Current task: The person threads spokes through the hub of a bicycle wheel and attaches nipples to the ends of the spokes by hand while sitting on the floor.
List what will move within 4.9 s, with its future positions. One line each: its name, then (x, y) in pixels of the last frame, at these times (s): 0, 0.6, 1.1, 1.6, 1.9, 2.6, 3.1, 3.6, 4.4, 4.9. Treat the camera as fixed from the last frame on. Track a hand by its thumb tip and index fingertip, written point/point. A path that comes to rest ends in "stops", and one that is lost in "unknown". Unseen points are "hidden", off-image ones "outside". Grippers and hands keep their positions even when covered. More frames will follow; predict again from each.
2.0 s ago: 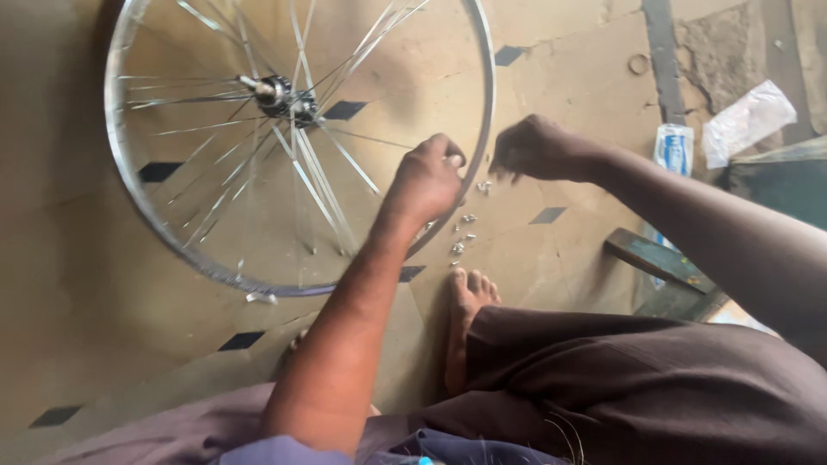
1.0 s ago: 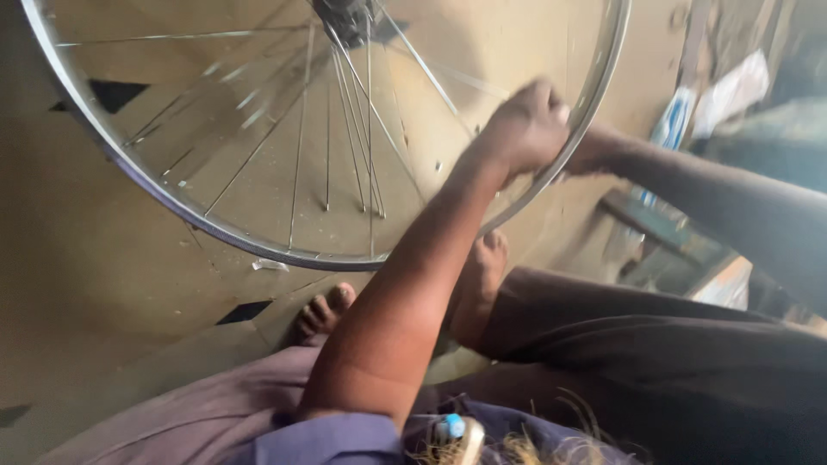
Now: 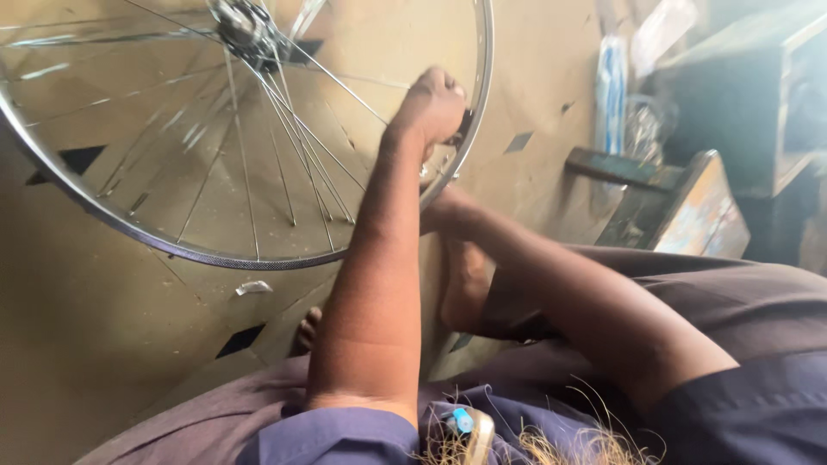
silver spoked bicycle wheel: (246, 58) (272, 50) (279, 55) (301, 55) (309, 50) (307, 47) (290, 44) (303, 43) (314, 37) (319, 34)
left hand: (457, 88)/(456, 91) (465, 114)/(456, 120) (456, 99)/(447, 102) (473, 110)/(455, 82) (479, 91)/(441, 86) (47, 44)/(11, 71) outside outside outside outside
right hand: (407, 222)/(412, 211) (480, 139)/(481, 126) (510, 114)/(507, 109) (477, 121)/(478, 101) (474, 127)/(475, 125) (469, 134)/(465, 134) (468, 136)/(464, 137) (472, 140)/(466, 139) (484, 131)/(479, 129) (487, 123)/(482, 120)

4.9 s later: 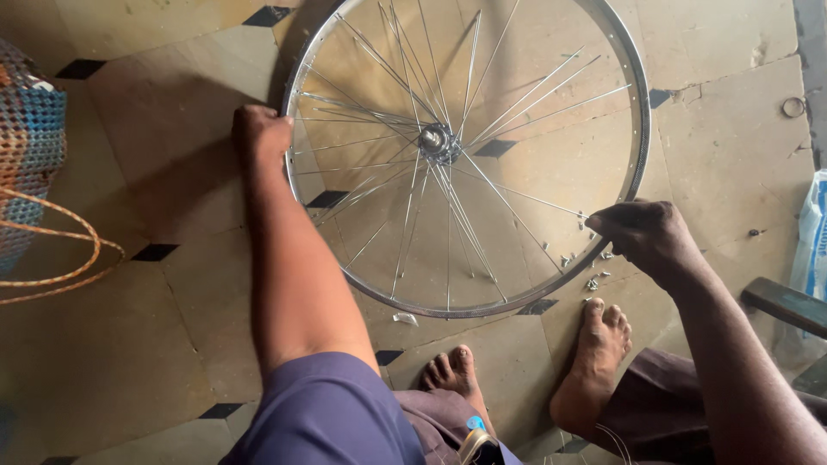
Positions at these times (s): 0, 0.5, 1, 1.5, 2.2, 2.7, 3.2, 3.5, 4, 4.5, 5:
silver spoked bicycle wheel: (463, 145) (455, 146) (452, 145) (457, 151) (439, 151) (435, 160) (434, 158) (435, 155) (442, 155) stops
left hand: (289, 113)/(281, 119) (294, 64)/(278, 60) (286, 74)/(271, 66) (293, 71)/(279, 64) (288, 81)/(272, 76) (279, 83)/(265, 89) (281, 93)/(266, 93) (283, 99)/(271, 93) (284, 99)/(271, 92) (290, 104)/(273, 88) (276, 114)/(261, 117)
right hand: (596, 226)/(593, 221) (589, 223)/(589, 219) (589, 215)/(596, 217) (558, 249)/(579, 220) (536, 257)/(563, 227) (559, 222)/(573, 216) (537, 254)/(520, 245) (551, 253)/(526, 246) (575, 207)/(570, 201) (591, 214)/(588, 208) (593, 217)/(586, 210)

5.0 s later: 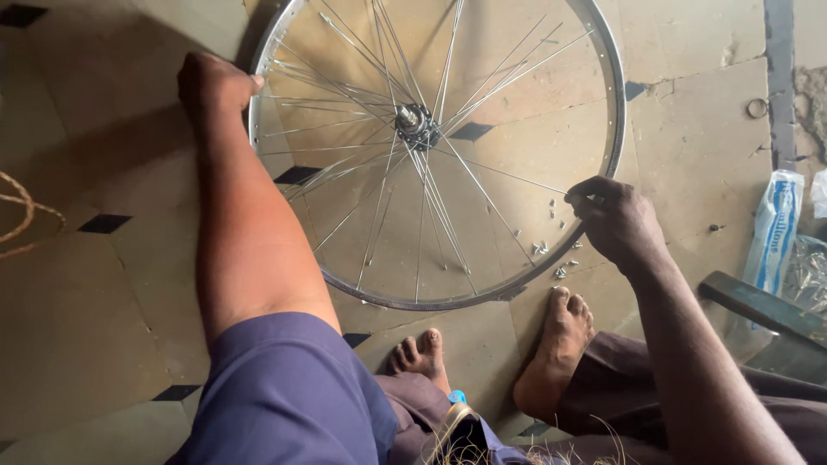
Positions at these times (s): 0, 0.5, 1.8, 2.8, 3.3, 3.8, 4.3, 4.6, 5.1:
silver spoked bicycle wheel: (434, 132) (438, 132) (429, 128) (427, 138) (424, 123) (439, 111) (435, 105) stops
left hand: (256, 80)/(239, 82) (253, 75)/(237, 82) (393, 103)/(373, 109) (415, 85)/(406, 85) (226, 113)/(222, 111) (251, 123)/(221, 138) (246, 129)/(233, 132) (255, 132)/(230, 137) (261, 136)/(235, 137)
right hand: (578, 205)/(571, 198) (576, 207)/(572, 203) (590, 222)/(584, 216) (553, 241)/(548, 227) (555, 215)/(549, 212) (550, 211)/(548, 208) (544, 213)/(542, 210) (532, 216)/(531, 213) (526, 218)/(523, 217)

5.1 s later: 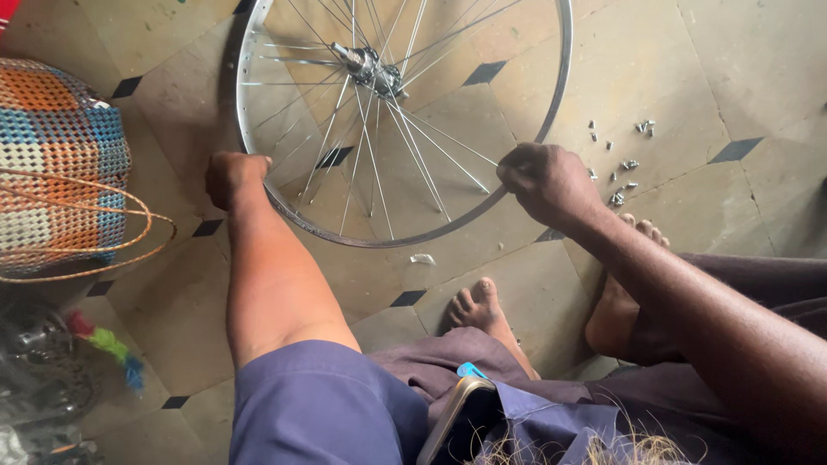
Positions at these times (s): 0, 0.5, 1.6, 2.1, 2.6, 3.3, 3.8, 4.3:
silver spoked bicycle wheel: (401, 83) (401, 85) (373, 125) (372, 139) (367, 136) (381, 131) (385, 132) (366, 138)
left hand: (268, 162)/(250, 168) (256, 161)/(245, 168) (527, 145)/(523, 150) (537, 134)/(520, 123) (528, 132)/(530, 134) (543, 125)/(542, 124) (546, 124)/(546, 125) (549, 120)/(538, 111)
right hand: (504, 171)/(507, 171) (510, 164)/(515, 166) (533, 133)/(539, 102) (570, 150)/(563, 137) (571, 131)/(569, 129) (531, 153)/(536, 138) (528, 147)/(545, 108) (523, 133)/(528, 120)

